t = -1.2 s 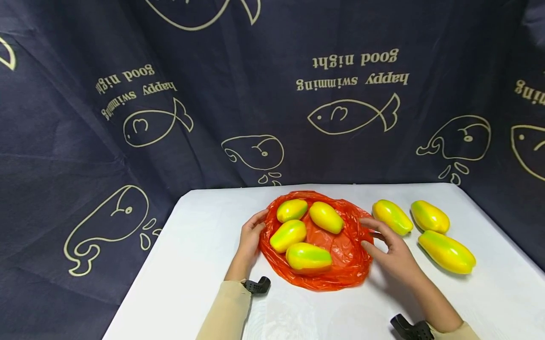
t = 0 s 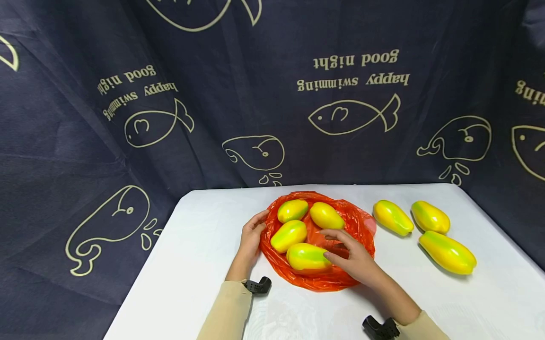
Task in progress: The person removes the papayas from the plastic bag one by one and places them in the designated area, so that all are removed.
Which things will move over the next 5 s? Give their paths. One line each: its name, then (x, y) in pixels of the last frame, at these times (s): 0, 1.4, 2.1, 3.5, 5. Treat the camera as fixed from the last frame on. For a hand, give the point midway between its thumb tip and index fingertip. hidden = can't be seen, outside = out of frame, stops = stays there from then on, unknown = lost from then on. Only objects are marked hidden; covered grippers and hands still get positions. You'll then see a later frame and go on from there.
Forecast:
large yellow-green papaya: (309, 258) (309, 258) (314, 253) (359, 232) (396, 242)
right hand: (323, 245) (311, 255) (316, 250) (364, 231) (401, 239)

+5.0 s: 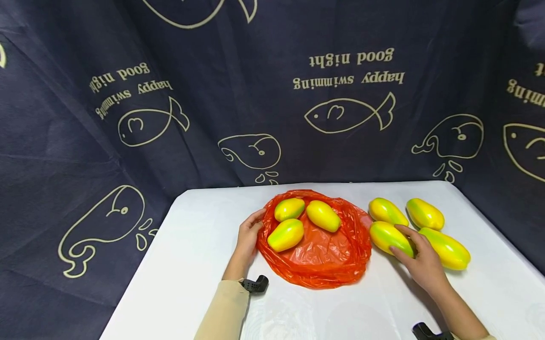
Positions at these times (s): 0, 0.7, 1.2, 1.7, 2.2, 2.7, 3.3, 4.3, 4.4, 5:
large yellow-green papaya: (392, 239) (397, 242) (400, 242) (404, 244) (397, 247) (407, 249) stops
large elongated yellow papaya: (444, 248) (444, 248) (447, 248) (449, 247) (447, 248) (445, 263) stops
right hand: (396, 236) (403, 242) (407, 242) (410, 240) (405, 231) (373, 220) (358, 210) (359, 206) (358, 207) (355, 210)

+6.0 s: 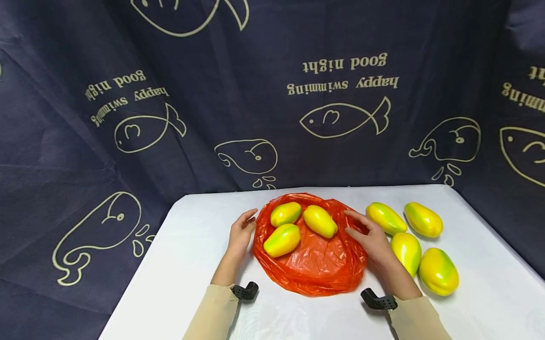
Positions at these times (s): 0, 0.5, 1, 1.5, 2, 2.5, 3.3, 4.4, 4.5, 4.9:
small yellow papaya: (282, 240) (282, 240) (282, 240) (283, 240) (283, 240) (284, 240) (283, 241) (262, 222) (258, 221) (248, 218)
left hand: (256, 217) (259, 210) (277, 218) (285, 229) (287, 233) (287, 236) (287, 235) (260, 215) (256, 214) (244, 210)

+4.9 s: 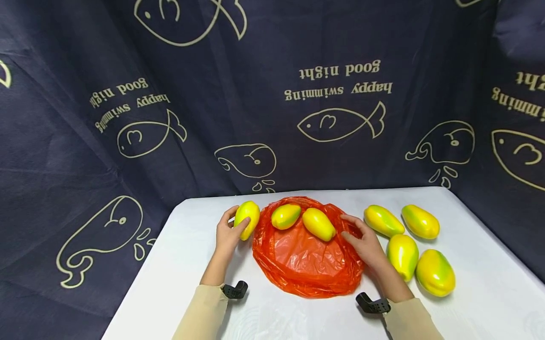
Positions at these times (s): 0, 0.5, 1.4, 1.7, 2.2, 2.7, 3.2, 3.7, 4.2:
small yellow papaya: (247, 220) (236, 221) (225, 226) stops
left hand: (244, 213) (233, 214) (222, 221) (223, 221) (223, 219) (227, 211) (244, 200) (259, 199) (276, 201)

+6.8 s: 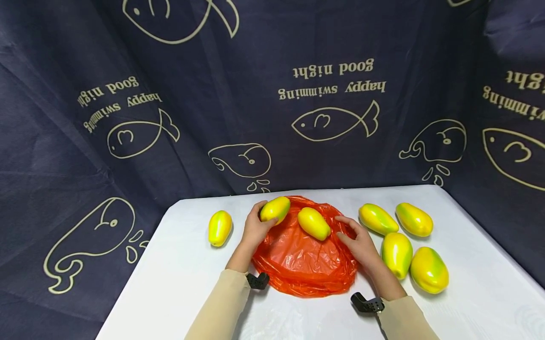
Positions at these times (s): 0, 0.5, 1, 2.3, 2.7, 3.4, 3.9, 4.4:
small yellow-green papaya: (275, 210) (259, 202) (247, 207) (243, 219) stops
left hand: (272, 211) (256, 204) (244, 209) (240, 220) (238, 219) (238, 213) (248, 207) (280, 203)

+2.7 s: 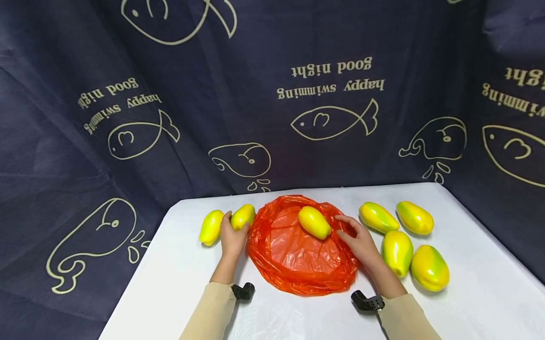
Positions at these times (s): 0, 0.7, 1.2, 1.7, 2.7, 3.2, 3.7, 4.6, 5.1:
left hand: (238, 219) (238, 213) (248, 207) (280, 203) (308, 212) (314, 217) (316, 218) (313, 218) (311, 217)

